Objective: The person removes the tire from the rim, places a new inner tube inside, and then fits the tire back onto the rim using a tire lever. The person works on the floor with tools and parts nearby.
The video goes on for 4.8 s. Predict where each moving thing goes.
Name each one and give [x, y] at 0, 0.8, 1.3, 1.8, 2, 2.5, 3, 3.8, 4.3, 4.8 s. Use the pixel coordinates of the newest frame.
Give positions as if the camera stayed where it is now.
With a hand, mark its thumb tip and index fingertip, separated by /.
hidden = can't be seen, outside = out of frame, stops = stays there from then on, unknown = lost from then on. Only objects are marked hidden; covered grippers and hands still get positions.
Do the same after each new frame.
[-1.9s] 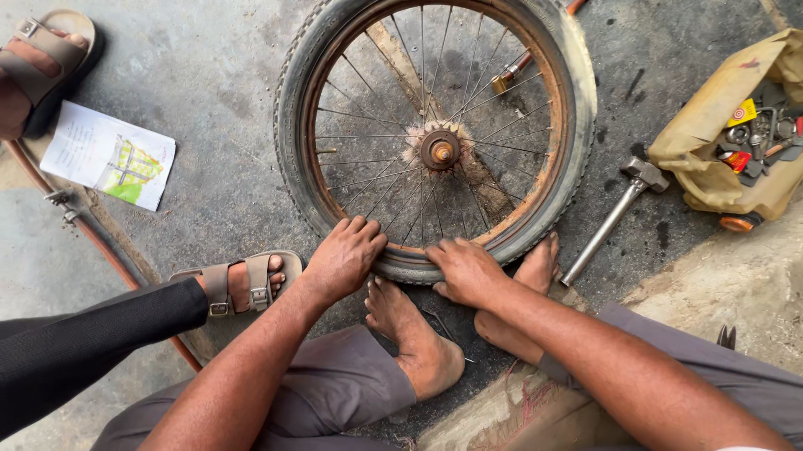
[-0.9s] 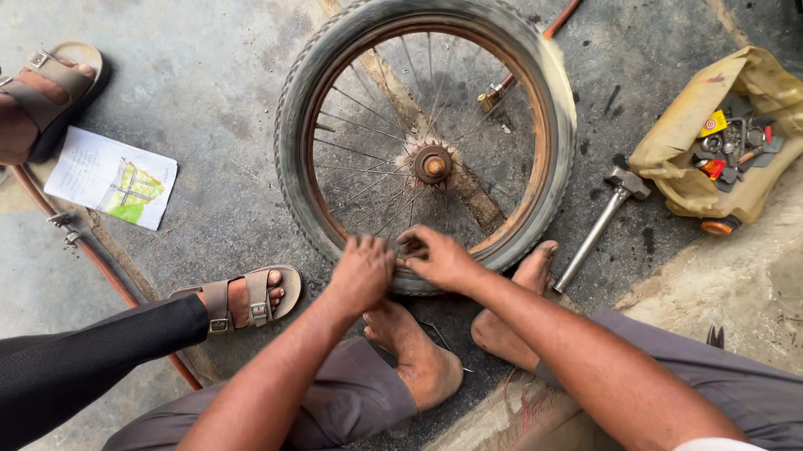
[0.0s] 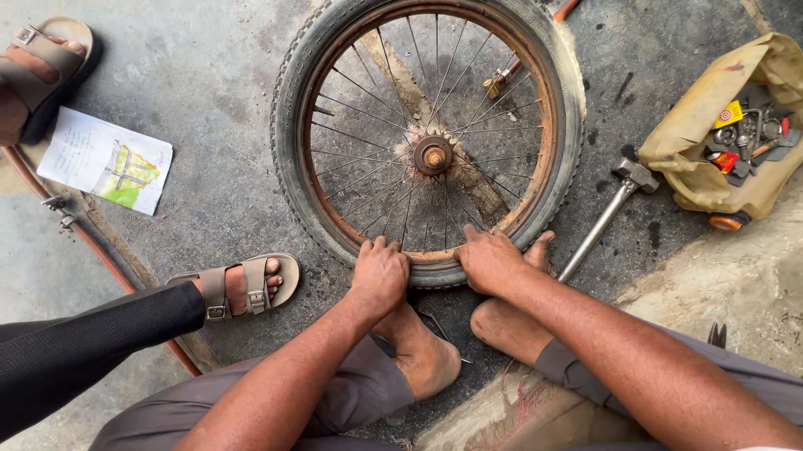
rusty spoked bicycle wheel with tire: [428, 138] [423, 137] [430, 135] [420, 135] [418, 130] [436, 134] [419, 140] [413, 130] [392, 139] [407, 121]
left hand: [402, 268]/[399, 269] [396, 280]/[395, 268] [405, 292]/[395, 253] [394, 284]/[388, 262] [396, 285]/[383, 261] [467, 270]/[446, 245] [527, 225]/[513, 176] [537, 211]/[527, 169] [499, 242]/[503, 202] [479, 251]/[490, 219]
right hand: [473, 270]/[468, 262] [470, 274]/[466, 263] [489, 272]/[483, 255] [451, 284]/[443, 256] [441, 278]/[437, 259] [503, 214]/[513, 203] [527, 188]/[542, 178] [529, 129]/[569, 106] [531, 143]/[563, 130] [529, 88]/[565, 98]

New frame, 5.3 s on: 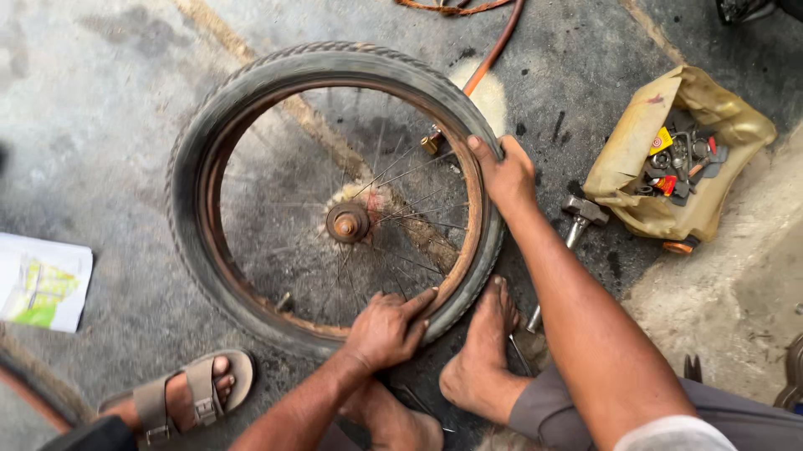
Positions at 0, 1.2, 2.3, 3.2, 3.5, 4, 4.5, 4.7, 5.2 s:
rusty spoked bicycle wheel with tire: [336, 203] [349, 204] [351, 205] [350, 226] [340, 198] [342, 199] [348, 207] [351, 192] [360, 199]
left hand: [425, 327]/[431, 292] [348, 340]/[342, 293] [302, 286]/[282, 279] [272, 253]/[264, 251] [241, 227]/[203, 191] [226, 255]/[173, 239] [324, 261]/[316, 225] [472, 279]/[457, 260] [488, 236]/[468, 221]
right hand: [471, 147]/[497, 165] [443, 132]/[486, 142] [456, 120]/[468, 145] [452, 150]/[459, 149] [464, 192]/[500, 194] [452, 155]/[495, 154] [460, 195]/[502, 185] [462, 178]/[515, 170] [455, 165]/[505, 156]

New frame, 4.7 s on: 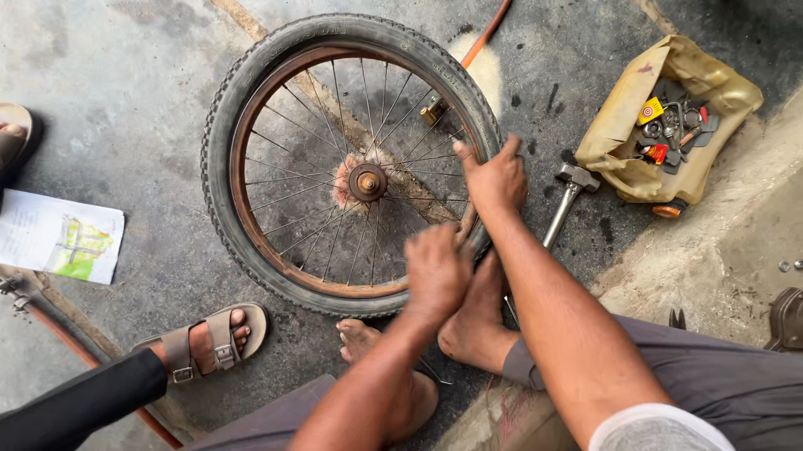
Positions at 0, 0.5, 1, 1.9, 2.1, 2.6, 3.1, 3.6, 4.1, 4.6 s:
rusty spoked bicycle wheel with tire: [354, 167] [361, 173] [350, 165] [367, 214] [375, 209] [376, 188] [373, 189] [367, 187] [354, 192] [350, 192]
flat metal tire lever: [430, 368] [430, 368] [430, 368] [422, 385] [440, 304] [393, 303] [389, 299] [397, 287] [393, 286] [395, 280]
left hand: [467, 249]/[453, 231] [484, 208]/[466, 194] [465, 223]/[449, 202] [281, 271]/[235, 268] [274, 265]/[256, 271] [256, 189]/[226, 186] [253, 152]/[223, 141] [300, 46]/[279, 62] [386, 50]/[354, 33] [383, 58]/[356, 31]
right hand: [459, 152]/[514, 144] [452, 139]/[503, 129] [454, 159]/[494, 140] [431, 373]/[427, 361] [439, 306]/[426, 291] [411, 305]/[397, 296] [402, 303]/[392, 289] [409, 306]/[399, 293] [401, 306]/[390, 289] [410, 312]/[395, 294]

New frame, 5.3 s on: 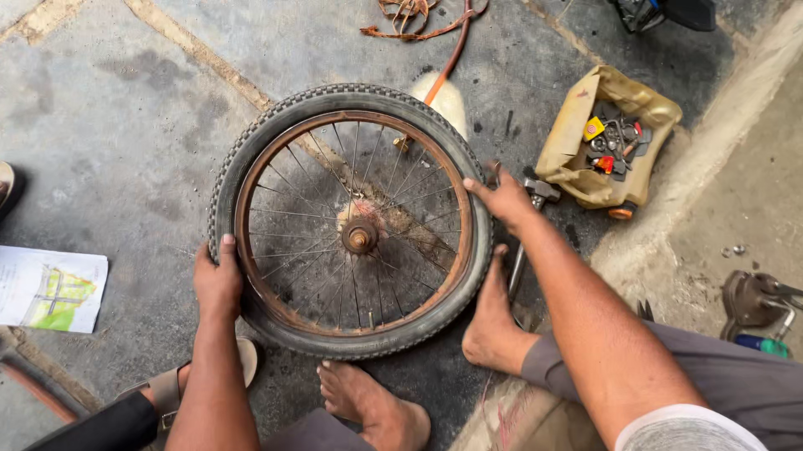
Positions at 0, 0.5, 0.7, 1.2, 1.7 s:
flat metal tire lever: [494, 177] [493, 184] [491, 215] [463, 264] [486, 296]
left hand: [228, 235]/[204, 240] [241, 240]/[214, 246] [245, 232]/[221, 232] [247, 237]/[242, 236] [248, 235]/[238, 233]
right hand: [465, 178]/[492, 158] [469, 182]/[496, 176] [484, 227]/[493, 214] [456, 278]/[465, 275] [477, 324]/[477, 296]

